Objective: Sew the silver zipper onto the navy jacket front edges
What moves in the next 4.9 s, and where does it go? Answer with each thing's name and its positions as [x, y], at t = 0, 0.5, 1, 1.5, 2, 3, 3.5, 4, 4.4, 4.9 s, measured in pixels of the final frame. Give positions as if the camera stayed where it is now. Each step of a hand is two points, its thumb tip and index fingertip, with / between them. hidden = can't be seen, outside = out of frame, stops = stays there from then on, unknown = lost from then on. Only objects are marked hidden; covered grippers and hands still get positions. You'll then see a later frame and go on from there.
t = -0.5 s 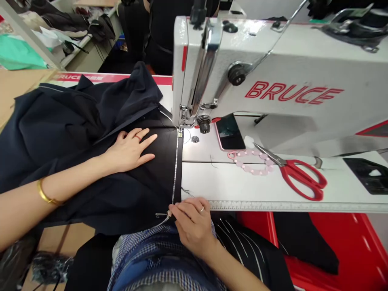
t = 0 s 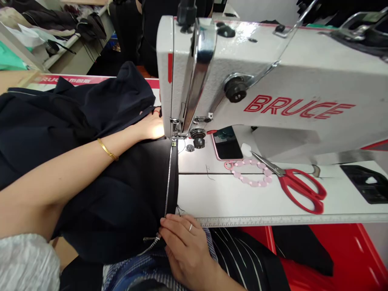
navy jacket: [97, 162] [100, 151] [94, 153] [98, 152] [99, 150] [102, 149] [105, 147] [99, 146] [102, 143] [103, 143]
silver zipper on black tape: [168, 196] [170, 192] [169, 194] [169, 192] [170, 192] [170, 191] [171, 188] stops
right hand: [168, 239]/[159, 230] [170, 237]/[162, 229] [168, 238]/[159, 228] [168, 235]/[160, 227] [170, 238]/[161, 229] [168, 236]/[161, 229] [169, 225]/[162, 218] [172, 215]/[162, 208] [173, 217]/[165, 209] [172, 215]/[163, 209]

